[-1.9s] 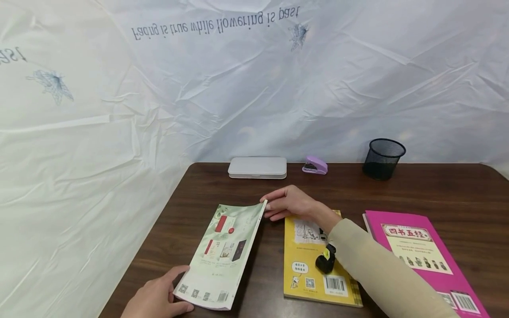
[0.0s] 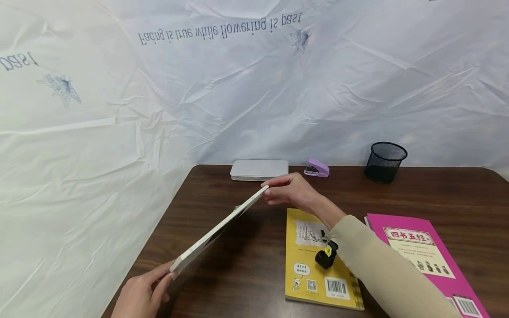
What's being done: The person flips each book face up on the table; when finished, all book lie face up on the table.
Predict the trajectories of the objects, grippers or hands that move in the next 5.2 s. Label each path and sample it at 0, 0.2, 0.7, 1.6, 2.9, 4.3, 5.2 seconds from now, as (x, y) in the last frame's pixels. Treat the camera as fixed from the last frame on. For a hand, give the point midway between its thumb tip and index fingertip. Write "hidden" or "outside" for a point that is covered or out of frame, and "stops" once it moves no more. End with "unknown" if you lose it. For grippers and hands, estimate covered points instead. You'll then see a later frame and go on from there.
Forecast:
white and pale green magazine: (220, 229) (218, 225) (214, 224) (211, 220) (226, 222) (249, 240) (253, 246)
left hand: (175, 272) (172, 269) (169, 267) (165, 257) (178, 253) (202, 270) (206, 277)
right hand: (265, 190) (263, 187) (262, 183) (259, 180) (269, 171) (285, 198) (287, 206)

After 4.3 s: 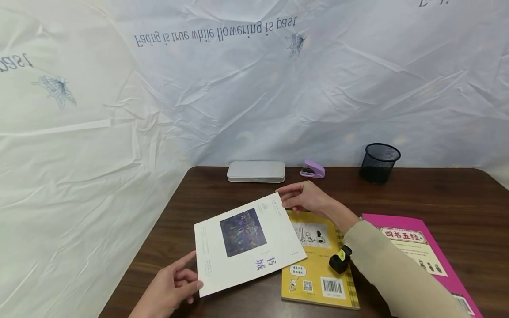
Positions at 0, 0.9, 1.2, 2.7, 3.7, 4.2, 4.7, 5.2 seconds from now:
left hand: (199, 272) (203, 279) (203, 279) (196, 241) (202, 239) (200, 242) (197, 245) (193, 250)
right hand: (281, 199) (284, 207) (284, 208) (296, 219) (300, 252) (298, 249) (295, 245) (291, 237)

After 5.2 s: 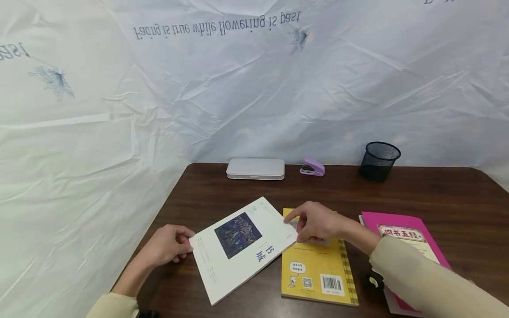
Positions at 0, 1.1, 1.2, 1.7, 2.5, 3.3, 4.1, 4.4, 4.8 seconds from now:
white and pale green magazine: (242, 246) (232, 243) (232, 243) (229, 242) (227, 238) (231, 233) (235, 225) (236, 224) (236, 221)
left hand: (193, 247) (184, 260) (184, 261) (181, 264) (180, 268) (188, 267) (199, 250) (201, 247) (203, 245)
right hand: (292, 235) (284, 220) (283, 219) (278, 217) (273, 208) (270, 206) stops

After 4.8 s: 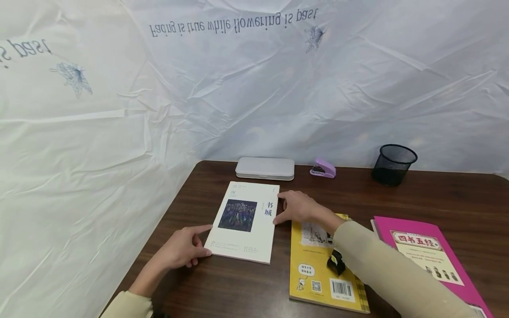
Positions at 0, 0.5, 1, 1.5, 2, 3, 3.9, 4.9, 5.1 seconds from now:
left hand: (212, 242) (212, 240) (213, 238) (213, 238) (213, 235) (268, 229) (302, 277) stops
right hand: (277, 209) (278, 209) (278, 207) (278, 206) (282, 198) (359, 189) (356, 214) (353, 220) (353, 221)

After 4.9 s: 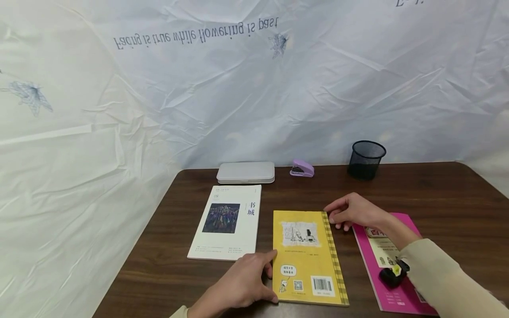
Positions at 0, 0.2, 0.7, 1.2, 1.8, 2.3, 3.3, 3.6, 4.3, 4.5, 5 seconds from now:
yellow paperback book: (305, 254) (305, 254) (306, 254) (306, 252) (306, 253) (304, 250) (302, 246) (303, 245) (302, 231) (301, 226) (298, 218)
left hand: (281, 279) (282, 280) (282, 283) (280, 280) (280, 279) (281, 281) (279, 277) (277, 278) (270, 261) (267, 255) (264, 247)
right hand: (329, 217) (329, 217) (330, 215) (330, 211) (329, 214) (330, 211) (330, 208) (332, 207) (336, 200) (336, 198) (336, 192)

